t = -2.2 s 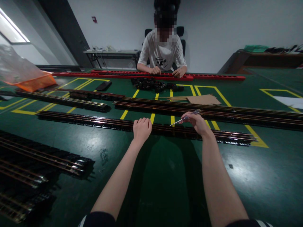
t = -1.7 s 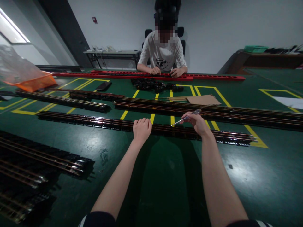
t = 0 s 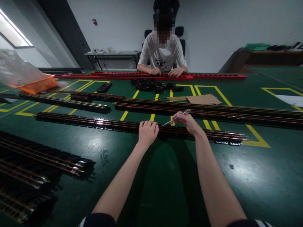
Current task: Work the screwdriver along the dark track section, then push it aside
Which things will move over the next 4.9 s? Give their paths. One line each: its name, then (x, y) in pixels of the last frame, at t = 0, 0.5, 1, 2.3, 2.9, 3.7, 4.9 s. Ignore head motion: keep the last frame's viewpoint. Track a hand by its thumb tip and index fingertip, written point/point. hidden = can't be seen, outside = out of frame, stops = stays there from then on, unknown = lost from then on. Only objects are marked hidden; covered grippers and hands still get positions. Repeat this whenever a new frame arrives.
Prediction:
small screwdriver: (177, 118) (181, 117) (182, 118) (184, 118) (183, 117) (181, 117) (187, 117)
long dark track section with copper rails: (139, 127) (137, 127) (133, 127) (133, 126) (133, 127) (132, 126) (124, 126)
left hand: (157, 125)/(157, 126) (154, 123)/(155, 126) (150, 122)/(151, 125) (150, 122)/(151, 125) (153, 123)/(154, 124) (157, 122)/(157, 125) (149, 121)/(151, 125)
right hand: (175, 115)/(173, 118) (179, 114)/(177, 118) (181, 114)/(179, 118) (183, 114)/(181, 118) (183, 114)/(180, 118) (180, 114)/(178, 118) (186, 114)/(183, 118)

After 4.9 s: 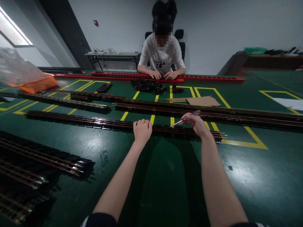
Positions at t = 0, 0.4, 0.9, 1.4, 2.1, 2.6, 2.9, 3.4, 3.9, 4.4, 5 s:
long dark track section with copper rails: (124, 126) (124, 126) (124, 126) (119, 125) (116, 125) (116, 125) (116, 125) (116, 125) (114, 125) (114, 125) (110, 125)
left hand: (149, 122)/(151, 125) (151, 123)/(152, 124) (162, 126)/(161, 126) (154, 122)/(155, 125) (151, 122)/(153, 125) (151, 122)/(152, 125) (151, 122)/(152, 125) (150, 122)/(152, 125) (148, 122)/(150, 125) (158, 124)/(157, 126) (151, 122)/(152, 125)

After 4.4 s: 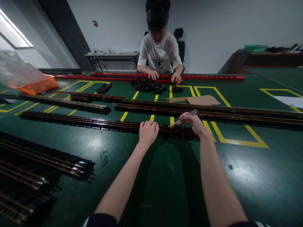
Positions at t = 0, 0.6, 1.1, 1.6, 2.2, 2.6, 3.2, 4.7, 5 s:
small screwdriver: (184, 119) (184, 119) (188, 119) (190, 119) (185, 119) (185, 119) (189, 119) (197, 120) (196, 120)
long dark track section with copper rails: (114, 125) (110, 125) (109, 125) (110, 125) (106, 124) stops
left hand: (157, 124)/(157, 126) (151, 122)/(152, 125) (150, 122)/(151, 125) (150, 122)/(152, 125) (146, 122)/(148, 125) (153, 124)/(152, 126) (159, 126)/(159, 125) stops
right hand: (182, 115)/(180, 119) (184, 115)/(181, 119) (188, 116)/(185, 119) (190, 116)/(187, 119) (183, 114)/(182, 118) (184, 115)/(181, 119) (189, 115)/(186, 119) (198, 116)/(195, 119) (194, 115)/(193, 119)

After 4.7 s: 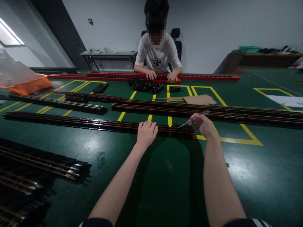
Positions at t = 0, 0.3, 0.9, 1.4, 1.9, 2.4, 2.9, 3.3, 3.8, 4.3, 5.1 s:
small screwdriver: (194, 119) (193, 119) (192, 119) (194, 118) (202, 118) (201, 115) (161, 127) (158, 132) (157, 137) (168, 141) (173, 140)
long dark track section with copper rails: (101, 125) (100, 125) (104, 125) (105, 125) (105, 125) (104, 125) (97, 125) (96, 125) (88, 127) (103, 131) (120, 132)
left hand: (157, 126)/(156, 125) (157, 126)/(156, 125) (156, 126)/(156, 125) (156, 126)/(156, 125) (156, 126)/(156, 125) (156, 126)/(156, 125) (149, 124)/(150, 125) (149, 124)/(150, 125) (149, 129)/(150, 128) (148, 136)/(152, 128) (154, 137)/(153, 127)
right hand: (195, 116)/(193, 118) (191, 115)/(191, 118) (184, 120)/(185, 121) (187, 118)/(188, 121) (195, 116)/(197, 121) (194, 113)/(195, 118) (159, 124)/(157, 127) (156, 128)/(156, 126) (159, 136)/(157, 129) (167, 139)/(169, 136) (176, 142)/(174, 132)

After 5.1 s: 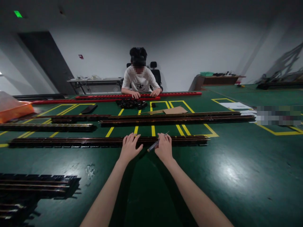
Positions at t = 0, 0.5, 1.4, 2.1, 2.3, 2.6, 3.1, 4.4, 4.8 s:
small screwdriver: (157, 143) (161, 141) (159, 143) (161, 141) (160, 142) (158, 142) (158, 142) (160, 140) (163, 140)
long dark track section with copper rails: (111, 142) (118, 141) (128, 143) (136, 141) (137, 141) (138, 140) (138, 140) (164, 139) (174, 139)
right hand: (160, 144)/(157, 136) (165, 142)/(162, 135) (164, 144)/(162, 135) (165, 143)/(164, 134) (161, 144)/(160, 135) (160, 144)/(161, 135) (157, 143)/(159, 136) (158, 142)/(161, 134) (164, 141)/(163, 135)

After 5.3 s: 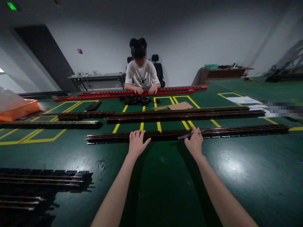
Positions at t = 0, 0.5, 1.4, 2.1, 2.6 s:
small screwdriver: (189, 135) (197, 132) (191, 124) (186, 130) (184, 132)
long dark track section with copper rails: (184, 134) (188, 129) (185, 121) (181, 122) (181, 122)
left hand: (149, 138)/(145, 131) (154, 131)/(150, 127) (152, 125)/(147, 120) (154, 135)/(154, 130) (156, 143)/(158, 138)
right hand: (187, 137)/(190, 128) (196, 130)/(194, 127) (190, 122)/(189, 118) (188, 132)/(187, 129) (185, 136)/(185, 131)

